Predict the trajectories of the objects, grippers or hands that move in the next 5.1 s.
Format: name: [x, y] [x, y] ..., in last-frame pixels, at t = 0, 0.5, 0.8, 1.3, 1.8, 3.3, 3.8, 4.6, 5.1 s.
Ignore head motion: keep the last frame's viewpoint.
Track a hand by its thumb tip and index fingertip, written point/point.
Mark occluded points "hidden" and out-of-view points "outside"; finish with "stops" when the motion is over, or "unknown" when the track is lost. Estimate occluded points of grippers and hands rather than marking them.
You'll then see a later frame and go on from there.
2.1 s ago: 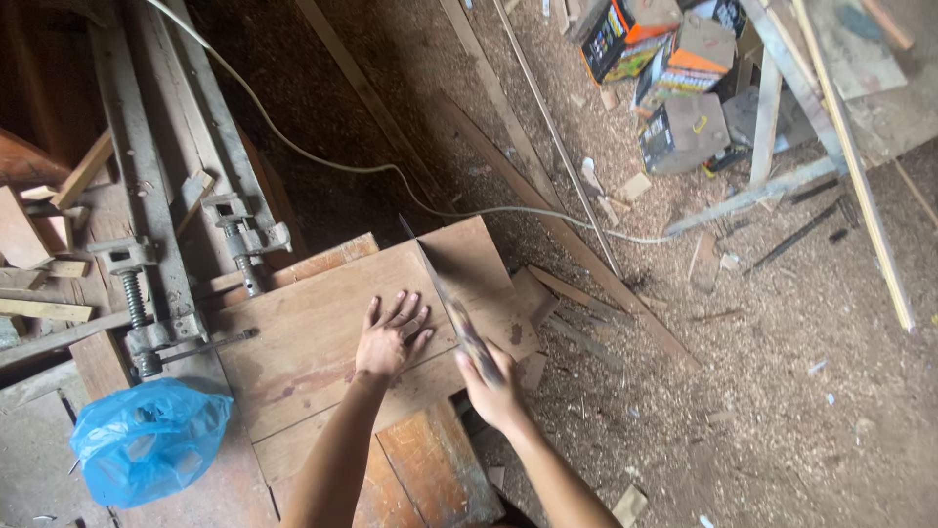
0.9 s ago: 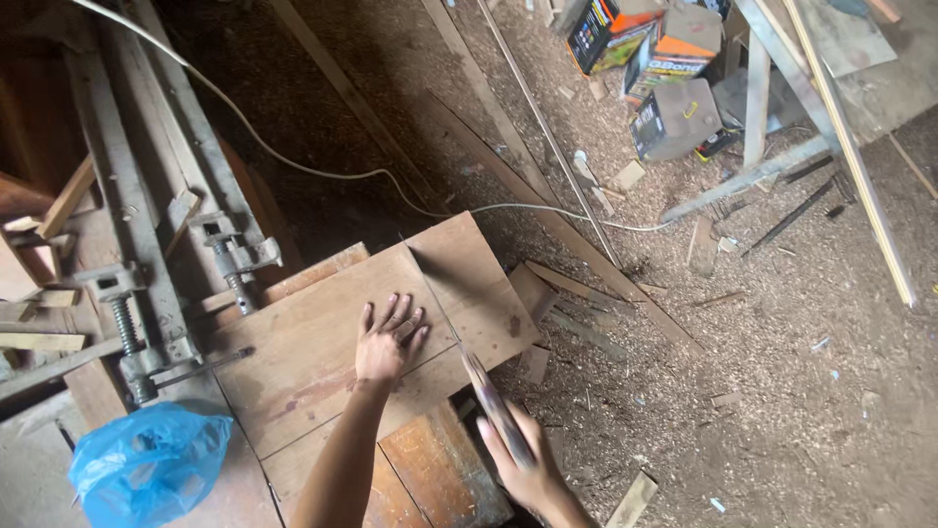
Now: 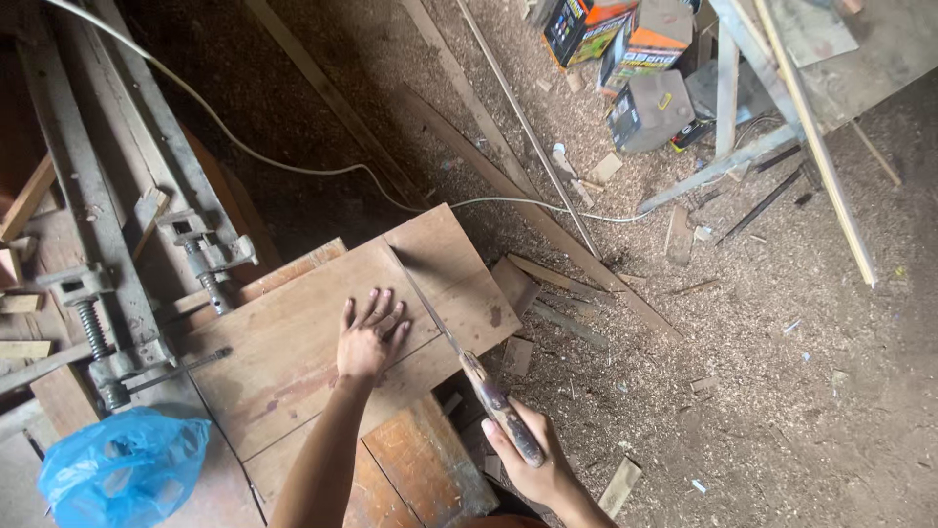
hand saw with wooden handle: [463, 355] [407, 273] [457, 358] [413, 285] [447, 326] [473, 372] [419, 294] [409, 277] [470, 354]
right hand: [487, 419]/[481, 413] [418, 320]/[426, 332] [483, 424]/[476, 417] [425, 337]/[429, 346] [473, 385]/[476, 396] [501, 446]/[499, 444] [435, 350]/[443, 364] [426, 332]/[431, 341] [504, 420]/[494, 399]

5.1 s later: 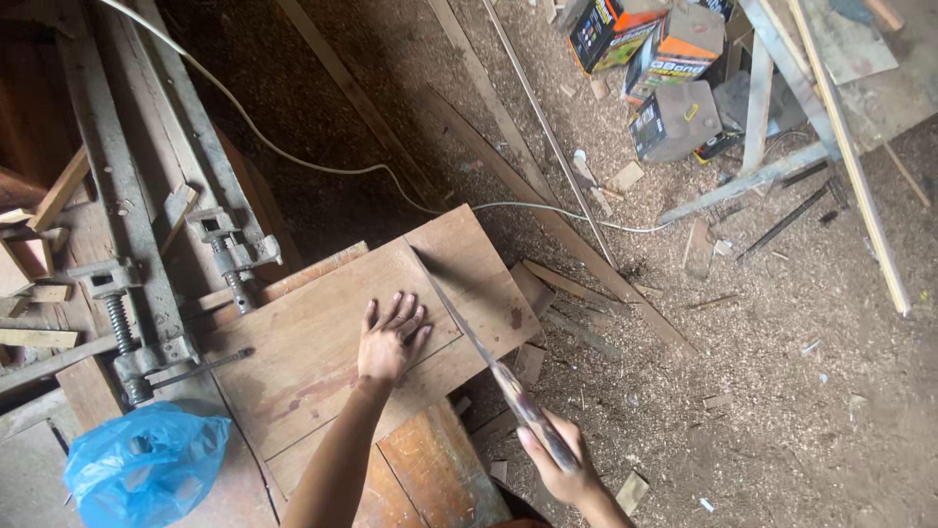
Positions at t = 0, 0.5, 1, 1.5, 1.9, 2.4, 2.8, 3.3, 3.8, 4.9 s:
hand saw with wooden handle: [491, 364] [446, 301] [445, 294] [470, 345] [446, 303] [469, 331] [481, 378] [491, 407] [494, 410] [497, 427]
rectangular wooden board: [375, 340] [382, 343] [379, 343] [382, 343] [380, 341] [385, 361] [394, 409] [397, 426] [405, 436] [402, 449]
left hand: [428, 327]/[422, 306] [430, 331]/[426, 311] [431, 331]/[424, 309] [431, 330]/[427, 313] [430, 328]/[426, 310] [426, 351]/[419, 322] [408, 417]/[398, 388] [365, 463]/[339, 429] [448, 480]/[434, 431] [455, 426]/[457, 379]
right hand: [525, 432]/[515, 410] [461, 360]/[466, 364] [460, 341]/[466, 354] [491, 411]/[483, 390] [460, 359]/[466, 374] [485, 391]/[492, 403] [503, 436]/[510, 450] [507, 466]/[513, 474] [506, 468]/[511, 475] [512, 484]/[522, 497]

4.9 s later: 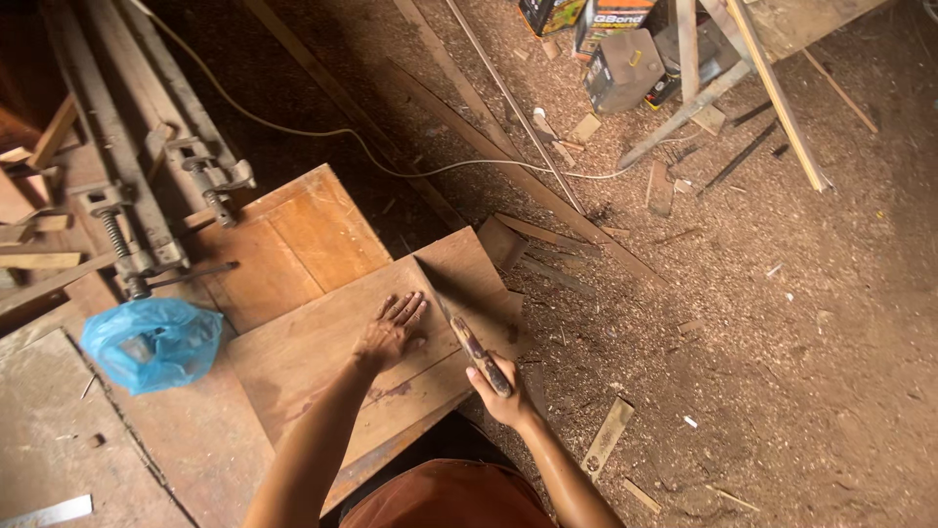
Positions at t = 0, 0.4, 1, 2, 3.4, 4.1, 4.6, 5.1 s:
hand saw with wooden handle: [456, 321] [453, 325] [459, 327] [461, 320] [469, 308] [467, 318] [470, 328] [481, 338]
rectangular wooden board: [377, 359] [373, 354] [377, 352] [381, 350] [390, 353] [390, 353] [397, 367] [394, 358]
left hand: [425, 341]/[424, 300] [397, 293]/[365, 260] [435, 331]/[429, 288] [362, 381]/[349, 347] [455, 397]/[420, 348] [455, 403]/[420, 356] [425, 346]/[399, 312] [425, 343]/[397, 309]
right hand: [471, 368]/[482, 380] [471, 375]/[479, 384] [473, 375]/[481, 388] [473, 367]/[482, 378] [486, 353]/[495, 356] [484, 365]/[495, 371] [483, 370]/[496, 380] [503, 387]/[511, 400]

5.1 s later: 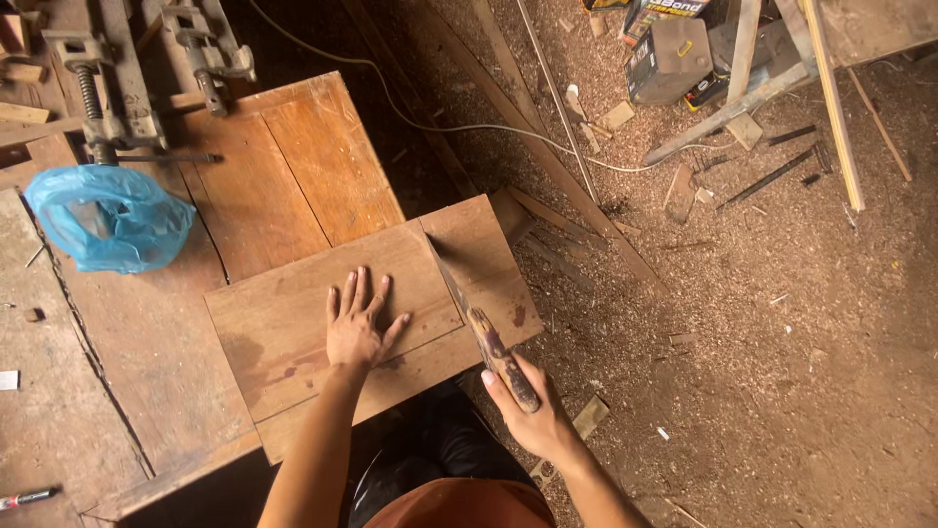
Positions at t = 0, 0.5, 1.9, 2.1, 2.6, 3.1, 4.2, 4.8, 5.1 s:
hand saw with wooden handle: [475, 314] [446, 275] [449, 265] [456, 293] [459, 280] [449, 270] [457, 294] [472, 303] [481, 327]
rectangular wooden board: [374, 323] [373, 326] [383, 324] [384, 325] [384, 322] [383, 320] [386, 354] [380, 343] [381, 335]
left hand: [410, 313]/[386, 271] [414, 325]/[392, 284] [418, 346]/[412, 301] [420, 339]/[411, 299] [419, 343]/[413, 301] [408, 323]/[400, 290] [492, 339]/[452, 323] [504, 325]/[495, 343] [514, 363]/[511, 379]
right hand: [490, 370]/[495, 386] [447, 317]/[453, 304] [439, 291]/[442, 302] [447, 337]/[455, 345] [455, 314]/[461, 325] [443, 300]/[452, 313] [488, 280]/[477, 268] [461, 252]/[486, 244] [461, 248]/[484, 241]

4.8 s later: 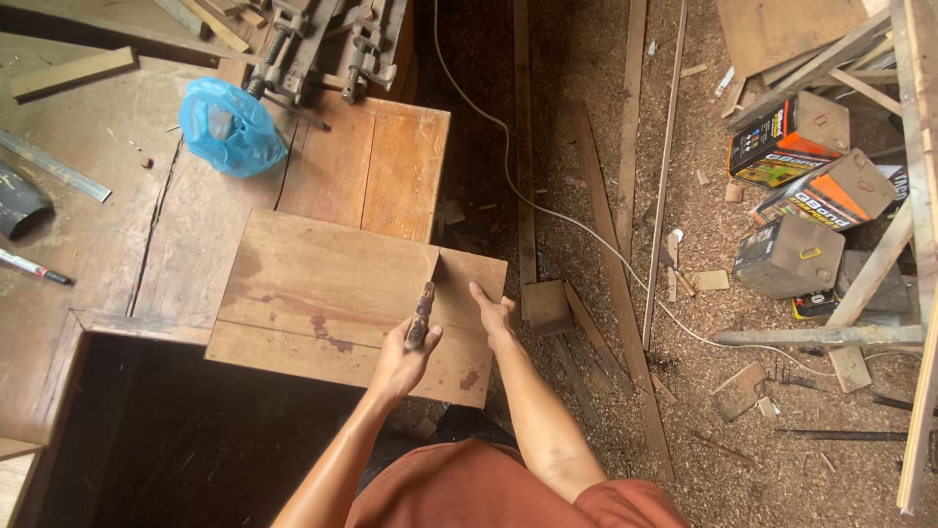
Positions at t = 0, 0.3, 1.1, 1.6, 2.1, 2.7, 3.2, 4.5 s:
hand saw with wooden handle: [425, 299] [417, 317] [422, 319] [409, 328] [404, 325] [400, 325] [392, 335] [413, 315]
rectangular wooden board: [361, 308] [365, 303] [365, 281] [364, 303] [356, 300] [348, 304] [345, 292] [346, 296]
left hand: [439, 330]/[427, 344] [424, 360]/[418, 376] [444, 372]/[431, 379] [427, 377]/[414, 392] [426, 380]/[414, 388] [428, 388]/[423, 383] [417, 402]/[407, 407] [447, 371]/[444, 372]
right hand: [472, 286]/[505, 299] [473, 283]/[504, 295] [469, 276]/[493, 284] [469, 273]/[504, 265] [370, 364]/[366, 328] [326, 341]/[342, 296] [321, 333]/[335, 286] [323, 341]/[334, 291]

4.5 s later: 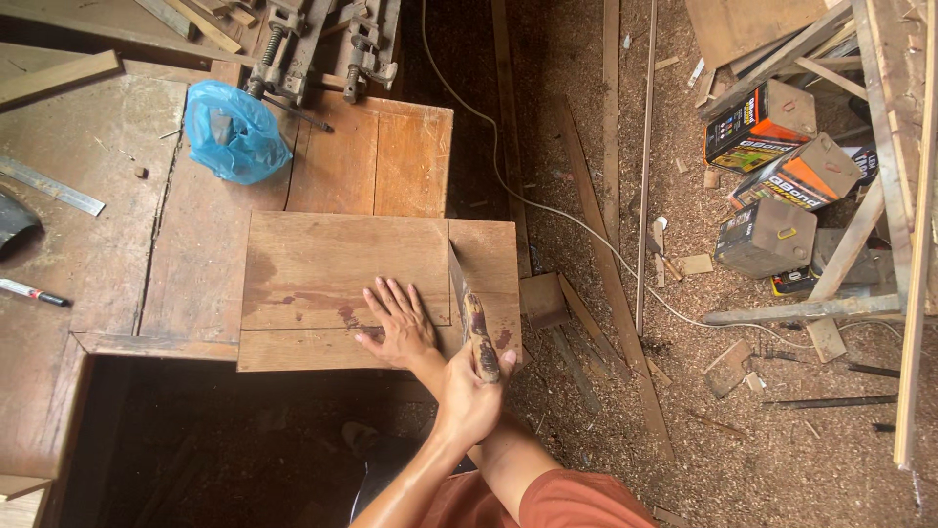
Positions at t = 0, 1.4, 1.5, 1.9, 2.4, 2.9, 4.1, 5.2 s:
hand saw with wooden handle: [471, 304] [464, 304] [471, 307] [479, 303] [488, 312] [487, 306] [478, 268] [470, 256]
rectangular wooden board: [380, 292] [399, 285] [399, 285] [399, 285] [403, 283] [406, 274] [391, 240] [390, 225]
left hand: [510, 355]/[503, 357] [466, 369]/[469, 339] [478, 380]/[477, 345] [428, 342]/[409, 315] [415, 338]/[392, 296] [418, 288]/[400, 251] [415, 272]/[408, 236] [419, 275]/[432, 240]
right hand: [360, 338]/[368, 288] [462, 392]/[482, 349] [461, 383]/[484, 349] [467, 358]/[470, 363] [478, 358]/[481, 367] [479, 359]/[481, 366] [471, 317]/[474, 328] [458, 304]/[462, 317]

